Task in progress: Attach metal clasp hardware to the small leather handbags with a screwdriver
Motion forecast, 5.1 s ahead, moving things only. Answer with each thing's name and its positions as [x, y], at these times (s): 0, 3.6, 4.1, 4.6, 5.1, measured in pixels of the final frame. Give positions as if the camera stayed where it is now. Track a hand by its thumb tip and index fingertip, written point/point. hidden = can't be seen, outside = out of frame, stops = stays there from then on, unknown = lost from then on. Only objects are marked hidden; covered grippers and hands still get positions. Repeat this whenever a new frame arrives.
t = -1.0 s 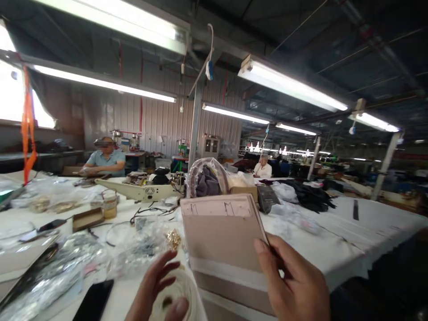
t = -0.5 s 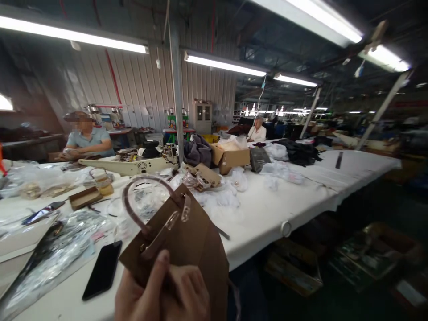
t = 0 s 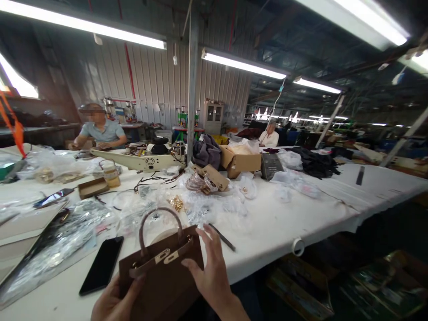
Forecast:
brown leather handbag panel with handles: [164, 278] hidden hidden [158, 286] [162, 284]

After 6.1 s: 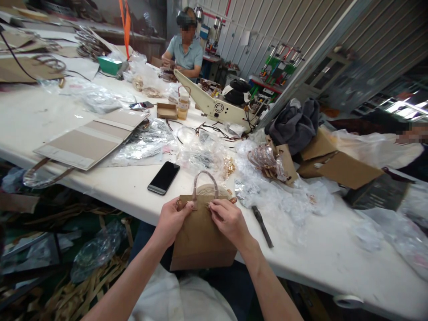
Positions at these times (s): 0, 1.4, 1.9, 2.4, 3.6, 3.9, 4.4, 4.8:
right hand: [214, 209]/[208, 209] [212, 210]/[206, 209] [211, 210]/[206, 211] [209, 210]/[208, 214] [209, 212]/[206, 216] [207, 213]/[207, 217] [218, 209]/[209, 196] [217, 209]/[220, 197]

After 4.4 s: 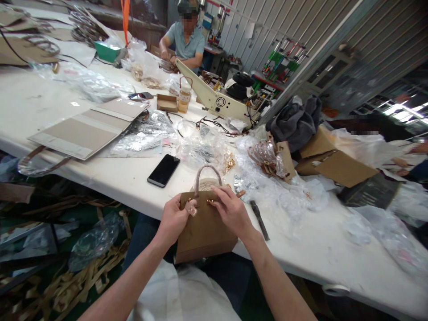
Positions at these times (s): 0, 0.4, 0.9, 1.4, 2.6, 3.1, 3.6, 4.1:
brown leather handbag panel with handles: [205, 226] [210, 226] [210, 230] [212, 226] [213, 231] [215, 227] [213, 228] [210, 224]
left hand: [197, 201]/[195, 202] [201, 201]/[199, 202] [207, 205]/[200, 197] [209, 202]/[199, 198] [210, 200]/[200, 199] [209, 200]/[199, 198] [210, 199]/[199, 197] [194, 208]/[193, 200]
right hand: [218, 201]/[210, 189] [216, 201]/[220, 190] [216, 205]/[219, 196] [218, 204]/[218, 195] [237, 224]/[244, 195] [234, 202]/[234, 191] [233, 202]/[231, 198] [232, 202]/[230, 195]

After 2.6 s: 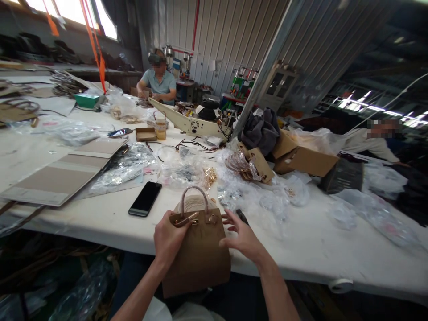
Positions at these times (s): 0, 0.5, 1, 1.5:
brown leather handbag panel with handles: [197, 251] [197, 246] [195, 248] [190, 244]
left hand: [190, 218]/[180, 220] [188, 219]/[179, 219] [188, 218]/[179, 218] [171, 231]/[172, 223]
right hand: [218, 237]/[223, 206] [211, 215]/[212, 204] [211, 215]/[210, 212] [209, 216]/[209, 209]

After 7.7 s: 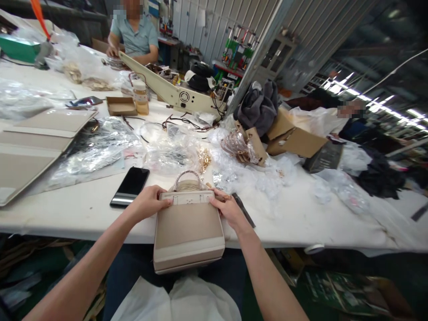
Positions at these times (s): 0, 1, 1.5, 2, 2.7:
right hand: [210, 199]/[208, 191] [236, 179]/[232, 181] [234, 180]/[233, 179] [235, 181]/[234, 180] [206, 206]/[203, 209]

